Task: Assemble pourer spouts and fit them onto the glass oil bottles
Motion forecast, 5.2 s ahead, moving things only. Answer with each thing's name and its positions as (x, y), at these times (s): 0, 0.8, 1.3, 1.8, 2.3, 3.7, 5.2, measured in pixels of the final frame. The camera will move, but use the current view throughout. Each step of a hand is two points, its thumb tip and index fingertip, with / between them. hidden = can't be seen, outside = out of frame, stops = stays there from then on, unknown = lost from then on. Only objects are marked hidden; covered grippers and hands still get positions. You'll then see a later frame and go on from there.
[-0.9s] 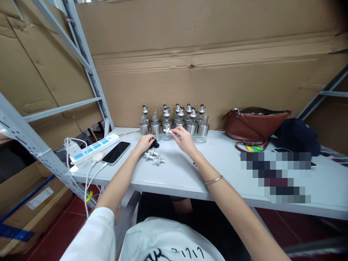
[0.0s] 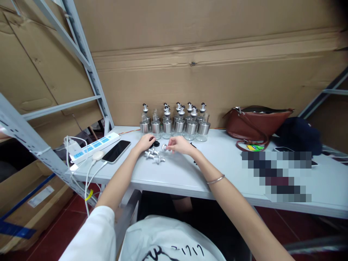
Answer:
silver spout body: (165, 148) (163, 154) (160, 157) hidden hidden hidden hidden
silver spout body: (167, 113) (167, 113) (167, 113) (167, 113) (167, 113) (168, 108) (192, 82)
black spout lever: hidden hidden hidden hidden (168, 109) (169, 108) (204, 79)
left hand: (157, 140)/(156, 138) (156, 144)/(157, 141) (160, 166)/(161, 152) (156, 159)/(158, 150) (194, 193)/(201, 175) (162, 129)/(165, 130) (171, 126)/(169, 121)
right hand: (165, 147)/(164, 144) (163, 154)/(162, 152) (161, 158)/(160, 156) unknown

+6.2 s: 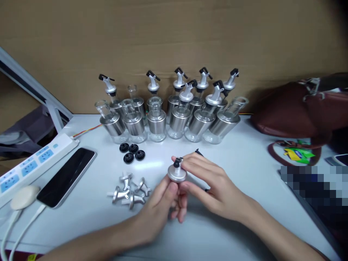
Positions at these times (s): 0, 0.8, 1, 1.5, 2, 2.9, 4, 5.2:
silver spout body: (177, 172) (177, 189) (174, 191) (185, 208) (176, 188) (179, 190) (181, 190) (183, 186)
black spout lever: (178, 161) (181, 176) (180, 179) (182, 185) (209, 147) (205, 158) (202, 154) (202, 154)
small black spout cap: hidden hidden hidden hidden (176, 172) (180, 175) (184, 175) (190, 173)
black rubber stopper: (175, 170) (175, 201) (171, 201) (177, 219) (173, 198) (174, 201) hidden hidden
left hand: (175, 178)/(183, 189) (188, 205)/(177, 195) (188, 196)/(173, 194) (199, 227)/(181, 219) (185, 196)/(175, 193) (186, 200)/(178, 195) (180, 197)/(180, 192) (183, 191)/(179, 191)
right hand: (182, 181)/(173, 174) (181, 190)/(178, 172) (178, 189)/(174, 174) (193, 181)/(178, 182) (214, 148)/(213, 147) (213, 155)/(204, 157) (186, 177)/(178, 178) (193, 172)/(192, 181)

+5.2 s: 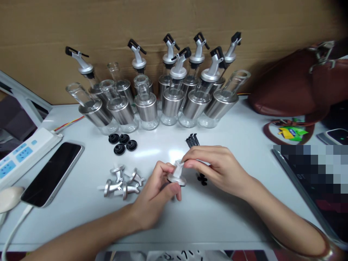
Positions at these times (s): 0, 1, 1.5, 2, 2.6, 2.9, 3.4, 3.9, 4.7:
silver spout body: (176, 175) (177, 177) (176, 175) (182, 177) (183, 170) (190, 173) (186, 177) (188, 185) (209, 146)
small black spout cap: (183, 161) (202, 168) (201, 176) hidden hidden hidden hidden hidden hidden
black rubber stopper: hidden (170, 185) (172, 185) (173, 186) (175, 171) (182, 174) (173, 178) (174, 183) (102, 138)
left hand: (176, 180)/(173, 180) (178, 184)/(176, 178) (175, 182)/(174, 178) (188, 189)/(182, 177) (181, 180)/(179, 170) (186, 179)/(179, 172) (178, 183)/(163, 181) (170, 176)/(156, 191) (95, 138)/(105, 138)
right hand: (186, 160)/(186, 169) (207, 167)/(200, 171) (204, 186)/(199, 180) (186, 181)/(197, 182) (184, 166)/(196, 186) (185, 162)/(204, 180) (184, 179)/(197, 200) (192, 187)/(184, 180) (227, 150)/(213, 173)

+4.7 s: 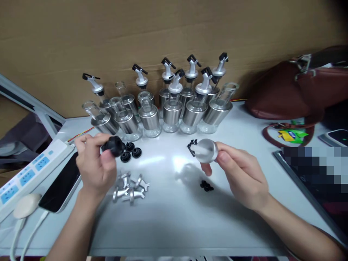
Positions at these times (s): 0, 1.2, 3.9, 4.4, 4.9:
silver spout body: (205, 151) (170, 180) (136, 185) (136, 185) hidden
black rubber stopper: (113, 146) (131, 153) (134, 152) stops
glass oil bottle with steel sleeve: (193, 115) (193, 115) (190, 114) (184, 138) (175, 161)
silver spout with black stopper: (204, 86) (204, 86) (204, 84) (202, 100) (180, 133)
black spout lever: (207, 73) (207, 73) (207, 74) (206, 84) (171, 128)
left hand: (109, 147)/(115, 147) (134, 153)/(130, 151) unknown
right hand: (219, 154)/(211, 175) (176, 182)/(166, 178) (196, 86)/(199, 81) (198, 107)/(190, 98) (176, 144)/(168, 129)

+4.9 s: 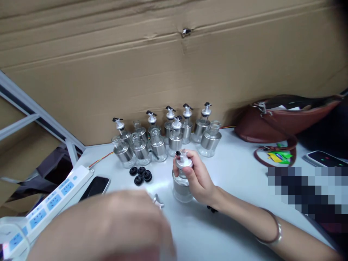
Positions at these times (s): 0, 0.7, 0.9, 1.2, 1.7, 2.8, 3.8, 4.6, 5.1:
glass oil bottle with steel sleeve: (183, 181) (201, 161) (213, 154) (221, 148) (227, 145) (187, 180) (194, 199) (185, 175) (202, 146)
silver spout with black stopper: (184, 161) (220, 136) (245, 124) (256, 116) (268, 110) (191, 158) (195, 151) (212, 148) (242, 122)
black spout lever: (177, 156) (160, 178) (170, 179) (180, 176) (183, 173) hidden hidden hidden (191, 173)
small black spout cap: (178, 153) (223, 124) (253, 108) (264, 100) (278, 93) (185, 150) (191, 139) (199, 140) (237, 110)
left hand: (153, 210)/(159, 211) (156, 173)/(162, 176) (165, 170)/(169, 175) (176, 170)/(176, 176) (181, 187)/(182, 180) (201, 199)/(194, 176) (210, 212)/(207, 179) (205, 195)/(189, 148) (162, 157)/(162, 141)
right hand: (182, 168)/(176, 158) (224, 141)/(215, 134) (253, 130)/(240, 123) (267, 119)/(250, 115) (281, 112)/(263, 109) (191, 167)/(183, 156) (199, 150)/(188, 153) (225, 153)/(202, 148) (244, 129)/(232, 119)

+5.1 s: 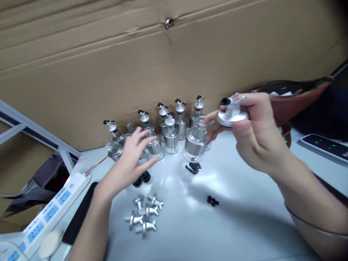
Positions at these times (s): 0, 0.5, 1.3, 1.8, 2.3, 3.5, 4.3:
glass oil bottle with steel sleeve: (196, 141) (188, 138) stops
silver spout with black stopper: (232, 114) (201, 119) (188, 166) (181, 187) (183, 189) (190, 198) (187, 196)
small black spout cap: (226, 102) (206, 131) (188, 158) (186, 177) (190, 178) (198, 183) (211, 188)
left hand: (156, 157)/(156, 140) (129, 142)/(126, 132) (190, 190)/(184, 180) (179, 190)/(192, 193) (187, 194)/(188, 198) (190, 195)/(192, 201) (186, 190)/(189, 200)
right hand: (234, 121)/(223, 111) (196, 123)/(196, 118) (187, 169)/(189, 166) (184, 188)/(177, 178) (192, 179)/(191, 181) (199, 179)/(203, 192) (212, 188)/(214, 191)

